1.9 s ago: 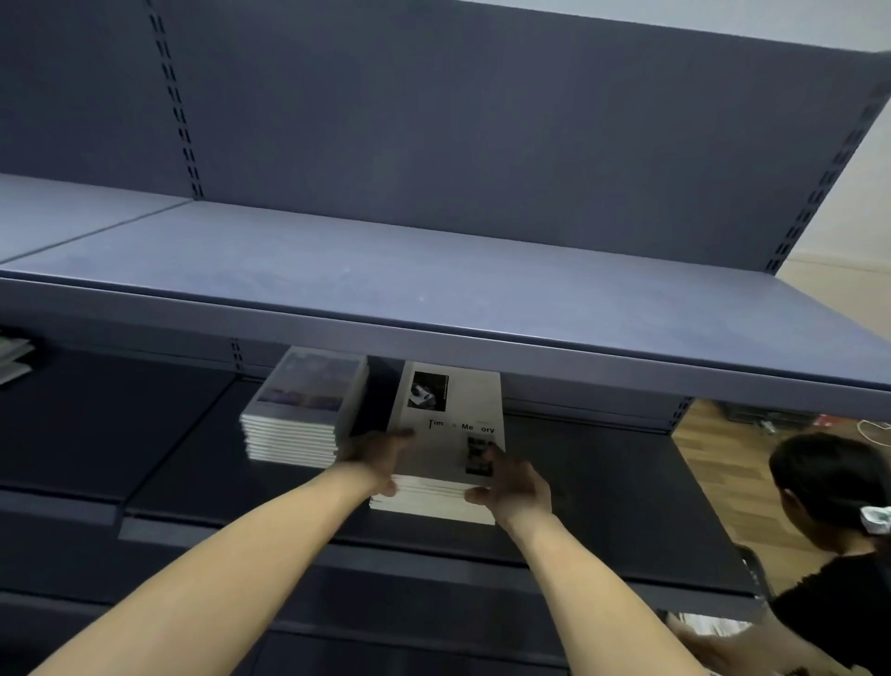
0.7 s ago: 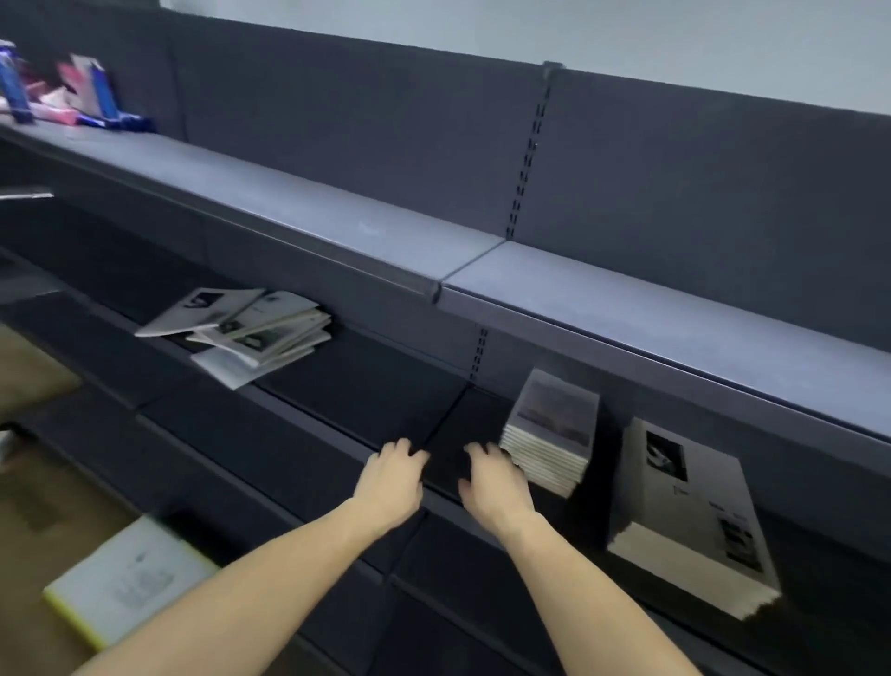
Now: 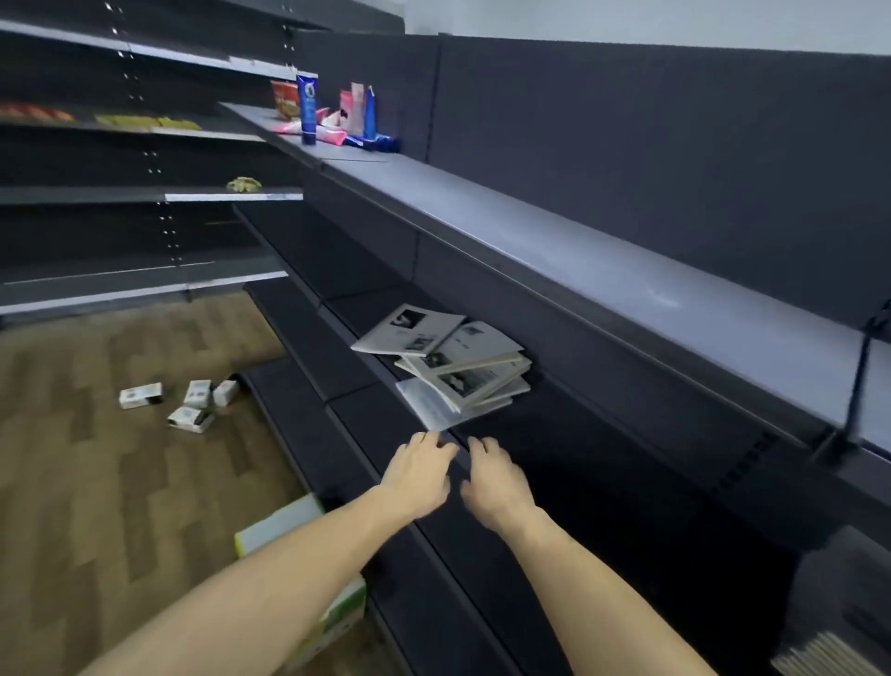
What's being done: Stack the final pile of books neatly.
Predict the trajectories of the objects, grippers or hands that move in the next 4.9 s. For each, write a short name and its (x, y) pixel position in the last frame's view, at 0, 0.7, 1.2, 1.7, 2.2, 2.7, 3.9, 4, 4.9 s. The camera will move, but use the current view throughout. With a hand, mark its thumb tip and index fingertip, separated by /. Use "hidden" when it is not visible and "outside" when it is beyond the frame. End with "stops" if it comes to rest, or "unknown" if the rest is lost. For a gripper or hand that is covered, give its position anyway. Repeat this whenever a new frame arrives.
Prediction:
white book with black cover photo: (409, 330) (403, 321) (404, 322) (413, 324) (457, 339) (588, 442) outside outside outside
left hand: (443, 473)/(456, 442) (402, 379)/(400, 341) (379, 358)/(390, 335) (375, 352)/(397, 324) (408, 357)/(439, 336) (497, 444)/(556, 411) outside outside outside
right hand: (464, 476)/(472, 436) (410, 378)/(429, 341) (404, 372)/(414, 334) (405, 358)/(420, 330) (465, 375)/(483, 369) (600, 546)/(643, 465) outside outside outside

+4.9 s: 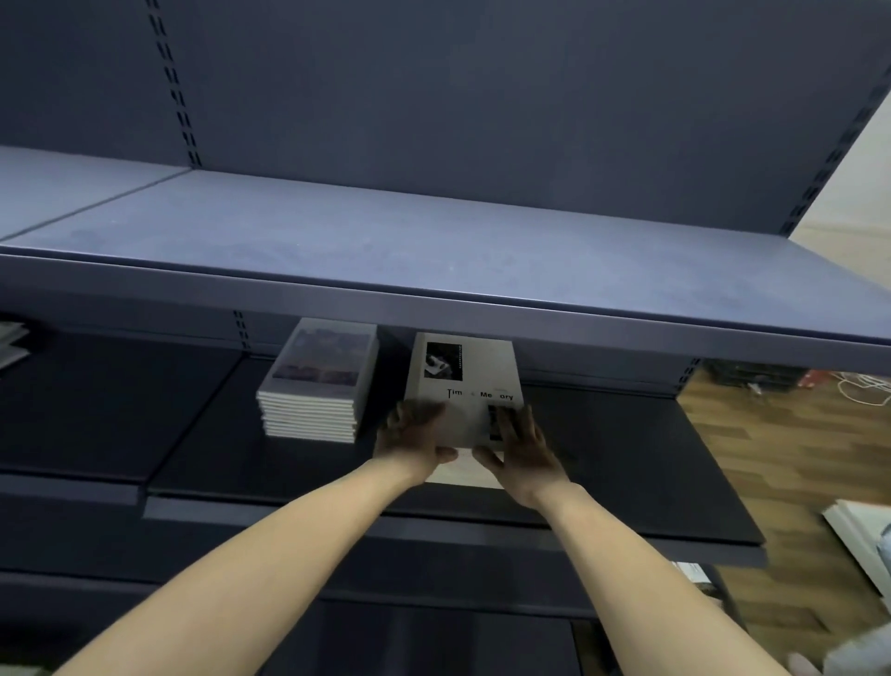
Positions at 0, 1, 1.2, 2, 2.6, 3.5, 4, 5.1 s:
white book with black cover photo: (464, 389) (481, 379) stops
left hand: (455, 448)/(442, 397) (349, 453)/(350, 411) (258, 454)/(263, 415) outside outside outside outside outside
right hand: (475, 443)/(500, 402) (368, 443)/(377, 402) (286, 434)/(299, 393) outside outside outside outside outside

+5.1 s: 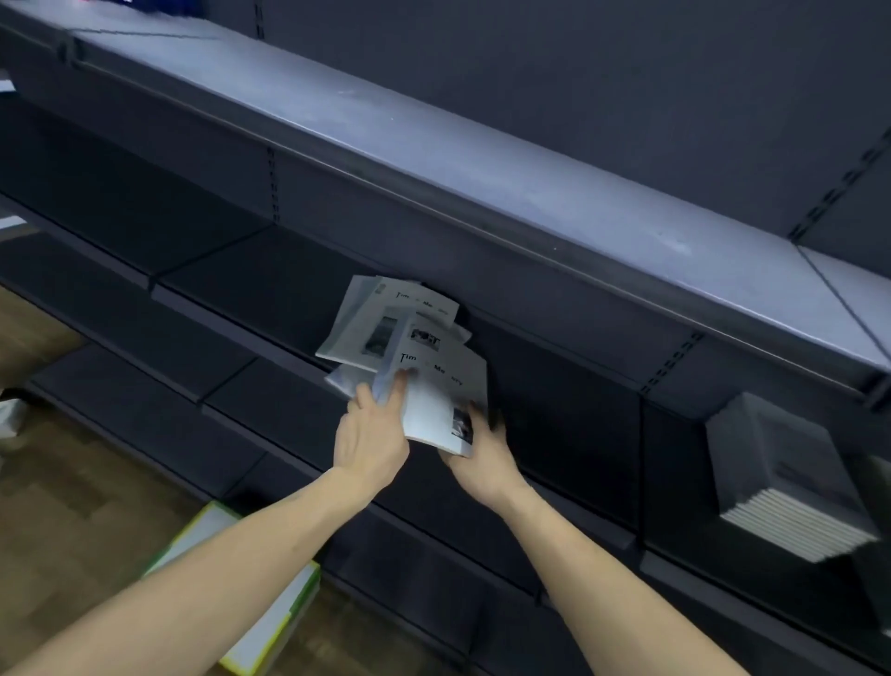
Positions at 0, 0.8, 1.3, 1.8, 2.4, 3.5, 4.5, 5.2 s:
white book with two small cover pictures: (437, 381) (747, 517) outside outside outside outside stops
left hand: (385, 432)/(399, 368) (689, 586)/(718, 517) (856, 608)/(886, 556) outside outside outside (628, 641)/(606, 574) (419, 504)/(408, 452)
right hand: (440, 446)/(465, 398) (812, 652)/(847, 585) outside outside outside outside (666, 643)/(658, 575) (434, 491)/(433, 440)

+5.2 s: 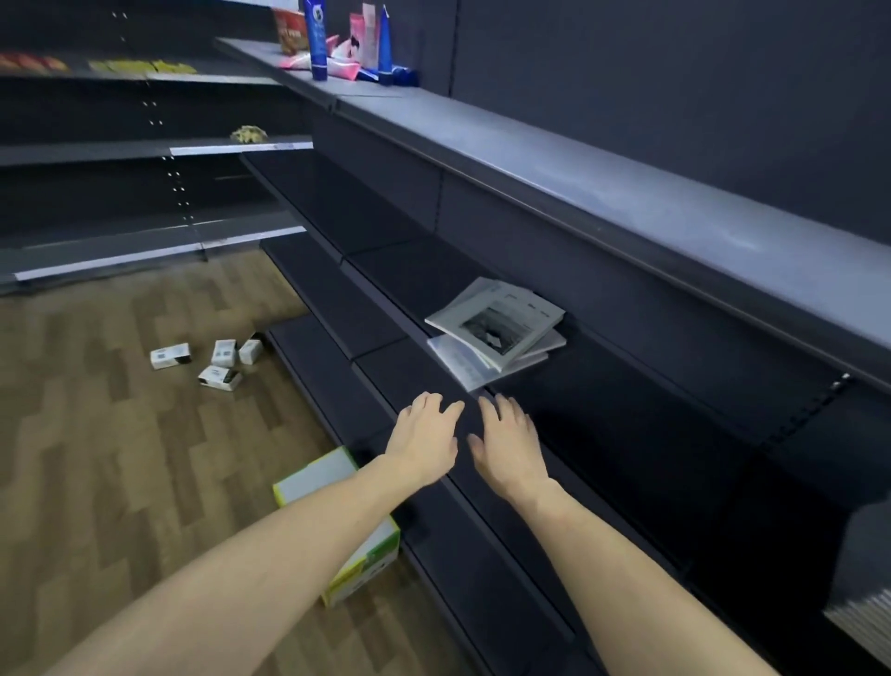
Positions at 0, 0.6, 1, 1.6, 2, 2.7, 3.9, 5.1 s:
white book with large landscape picture: (498, 322) (503, 326) (509, 332) (526, 350) (587, 389) outside outside outside
left hand: (454, 432)/(458, 392) (445, 360)/(460, 328) (438, 337)/(462, 310) (456, 345)/(472, 313) (497, 373)/(531, 348) outside/(830, 666) outside outside
right hand: (472, 434)/(485, 395) (472, 369)/(493, 330) (478, 353)/(495, 323) (480, 364)/(533, 348) (544, 425)/(587, 407) outside outside outside

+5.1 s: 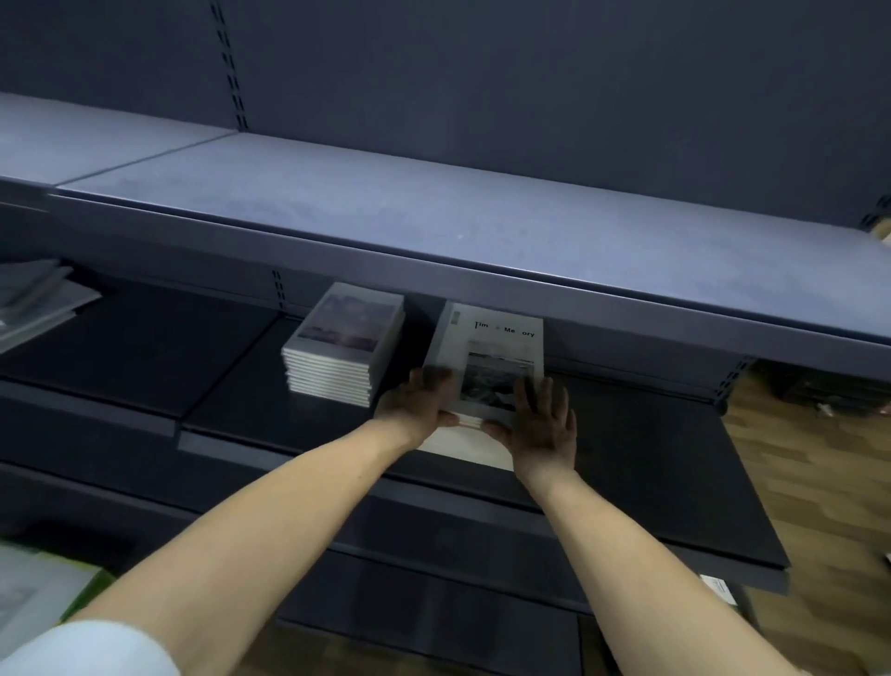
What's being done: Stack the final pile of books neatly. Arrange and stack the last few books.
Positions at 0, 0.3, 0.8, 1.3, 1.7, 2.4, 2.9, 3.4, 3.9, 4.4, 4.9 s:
small blue plastic-covered notebooks: (25, 280) (25, 280) (25, 280) (25, 280) (25, 280) (25, 280) (19, 295) (37, 302) (50, 319) (54, 327) (51, 298)
left hand: (457, 414)/(450, 367) (418, 428)/(416, 376) (276, 466)/(273, 422) (2, 485)/(7, 441) outside outside outside outside outside outside outside
right hand: (484, 415)/(525, 371) (463, 455)/(496, 403) (316, 470)/(320, 415) (55, 483)/(65, 424) outside outside outside outside outside outside outside

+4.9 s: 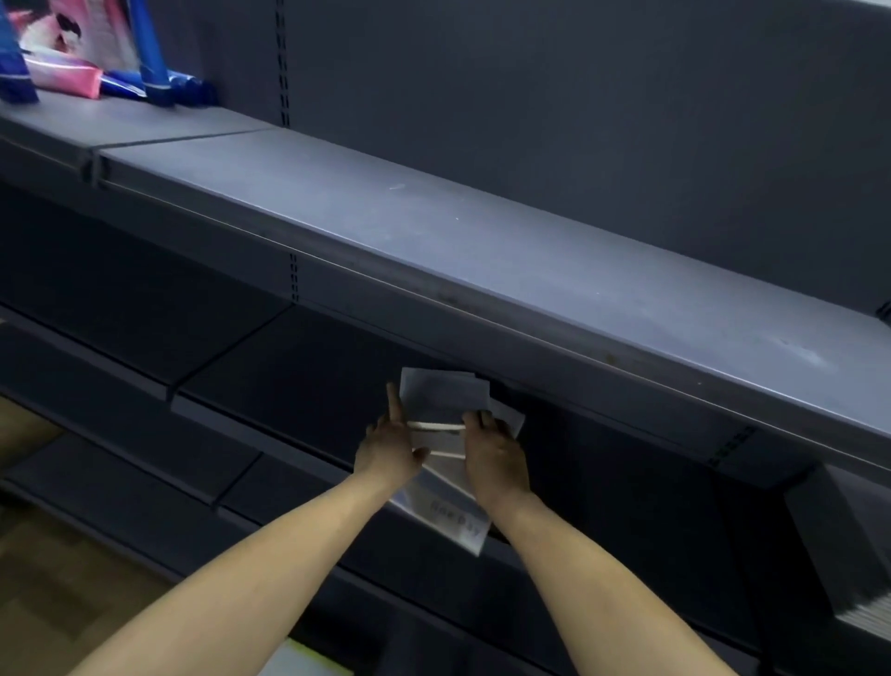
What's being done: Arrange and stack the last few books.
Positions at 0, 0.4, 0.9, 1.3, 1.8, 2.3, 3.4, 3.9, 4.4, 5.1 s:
small blue plastic-covered notebooks: (443, 401) (449, 400) (451, 415) (441, 441) (586, 465) (880, 589) outside outside outside outside
left hand: (428, 445)/(384, 380) (437, 454)/(414, 391) (409, 458)/(408, 415) (386, 485)/(395, 459) (531, 505)/(535, 476) (826, 641)/(816, 607) outside outside outside outside
right hand: (477, 448)/(467, 417) (476, 445)/(465, 422) (470, 478)/(466, 442) (442, 497)/(482, 455) (601, 533)/(645, 486) outside outside outside outside outside

